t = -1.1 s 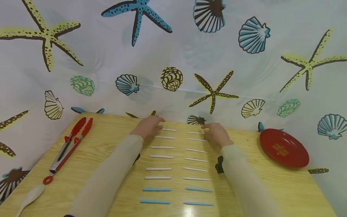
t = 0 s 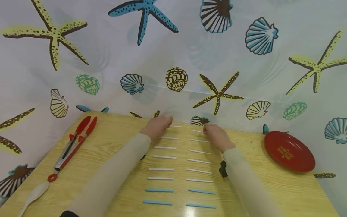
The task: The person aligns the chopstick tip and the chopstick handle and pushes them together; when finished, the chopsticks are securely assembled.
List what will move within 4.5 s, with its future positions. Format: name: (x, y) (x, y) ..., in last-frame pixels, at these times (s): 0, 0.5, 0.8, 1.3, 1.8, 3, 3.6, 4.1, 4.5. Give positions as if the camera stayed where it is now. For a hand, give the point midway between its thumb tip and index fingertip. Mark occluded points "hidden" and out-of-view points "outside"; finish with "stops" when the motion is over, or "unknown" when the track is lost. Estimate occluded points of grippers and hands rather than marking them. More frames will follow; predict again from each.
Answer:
white chopstick handle: (173, 126) (172, 137) (177, 143) (180, 148) (181, 150) (179, 156) (164, 148) (127, 144) (110, 143)
white chopstick tip: (201, 131) (201, 138) (196, 148) (198, 150) (198, 151) (189, 156) (178, 137) (139, 125) (121, 125)
left hand: (161, 124) (162, 134) (165, 140) (169, 145) (171, 147) (168, 153) (156, 146) (128, 134) (112, 132)
right hand: (192, 131) (192, 136) (187, 144) (191, 147) (190, 148) (182, 152) (183, 139) (185, 137) (188, 137)

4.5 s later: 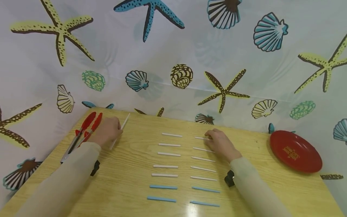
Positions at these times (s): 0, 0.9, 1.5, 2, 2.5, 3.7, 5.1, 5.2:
white chopstick handle: (115, 139) (107, 140) stops
white chopstick tip: (125, 122) (116, 123) stops
white chopstick handle: (172, 135) (172, 135) (172, 135) (172, 135) (173, 135) (178, 127) (184, 133) (184, 133)
white chopstick tip: (202, 138) (202, 138) (202, 138) (201, 137) (201, 140) (204, 131) (196, 134) (196, 133)
left hand: (117, 129) (109, 131) (111, 127) (143, 126) (164, 133) (167, 127) (173, 131) (172, 131)

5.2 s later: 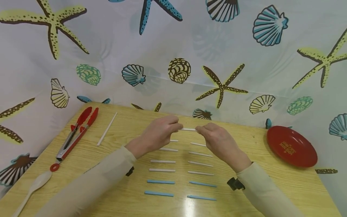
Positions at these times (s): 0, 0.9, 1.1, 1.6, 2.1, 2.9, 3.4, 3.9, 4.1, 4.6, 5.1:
white chopstick handle: (181, 129) (171, 128) (151, 135) (125, 136) (115, 139) stops
white chopstick tip: (194, 130) (185, 119) (166, 112) (133, 114) (124, 119) stops
white chopstick handle: (173, 141) (173, 141) (173, 141) (173, 141) (173, 141) (173, 141) (173, 141) (171, 140) (172, 140) (175, 134) (180, 136)
white chopstick tip: (198, 144) (198, 144) (198, 144) (198, 144) (198, 144) (198, 144) (198, 144) (199, 139) (201, 140) (200, 137) (198, 137)
left hand: (169, 127) (162, 130) (152, 125) (126, 123) (117, 127) (117, 127) unknown
right hand: (188, 129) (180, 125) (182, 128) (187, 141) (187, 142) (188, 141) (189, 141) (189, 137) stops

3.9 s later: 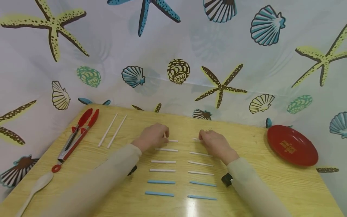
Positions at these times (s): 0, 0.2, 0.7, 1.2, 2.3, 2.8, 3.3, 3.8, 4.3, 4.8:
white chopstick handle: (170, 140) (171, 140) (174, 134) (178, 136) (179, 138) (182, 139) (178, 134) (147, 139) (128, 141) (124, 140)
white chopstick tip: (198, 139) (200, 140) (199, 137) (196, 137) (192, 138) (192, 140) (189, 130) (156, 115) (136, 120) (132, 122)
left hand: (159, 136) (160, 137) (163, 131) (170, 134) (170, 135) (171, 138) (166, 134) (145, 128) (129, 129) (125, 130)
right hand: (189, 137) (191, 135) (189, 134) (188, 136) (187, 137) (185, 140) (181, 130) (186, 144) (188, 150) (188, 150)

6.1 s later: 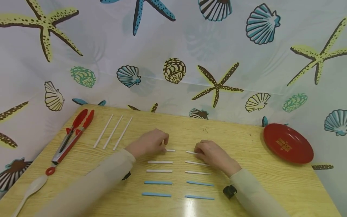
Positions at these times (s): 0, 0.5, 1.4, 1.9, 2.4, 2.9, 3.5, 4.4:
white chopstick handle: (168, 150) (166, 151) (178, 136) (181, 138) (181, 138) (179, 140) (175, 136) (132, 140)
white chopstick tip: (194, 153) (193, 153) (192, 136) (192, 138) (191, 138) (189, 140) (187, 131) (141, 120)
left hand: (158, 144) (157, 146) (168, 133) (168, 135) (169, 134) (167, 136) (164, 137) (131, 132)
right hand: (184, 150) (184, 148) (184, 134) (184, 136) (183, 137) (182, 138) (182, 132) (183, 159)

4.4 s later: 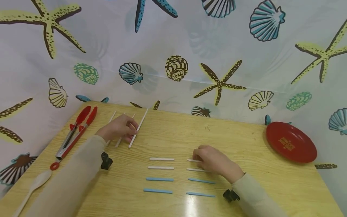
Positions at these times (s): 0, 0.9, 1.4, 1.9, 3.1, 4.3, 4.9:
white chopstick handle: (134, 137) (128, 138) stops
white chopstick tip: (143, 118) (137, 122) stops
white chopstick handle: (162, 159) (162, 159) (162, 159) (166, 157) (178, 147) (181, 145) (157, 135)
white chopstick tip: (195, 160) (195, 160) (195, 160) (196, 158) (193, 147) (190, 146) (169, 113)
left hand: (133, 129) (128, 130) (140, 134) (156, 152) (168, 143) (169, 142) (155, 129)
right hand: (185, 156) (188, 156) (187, 156) (187, 152) (188, 145) stops

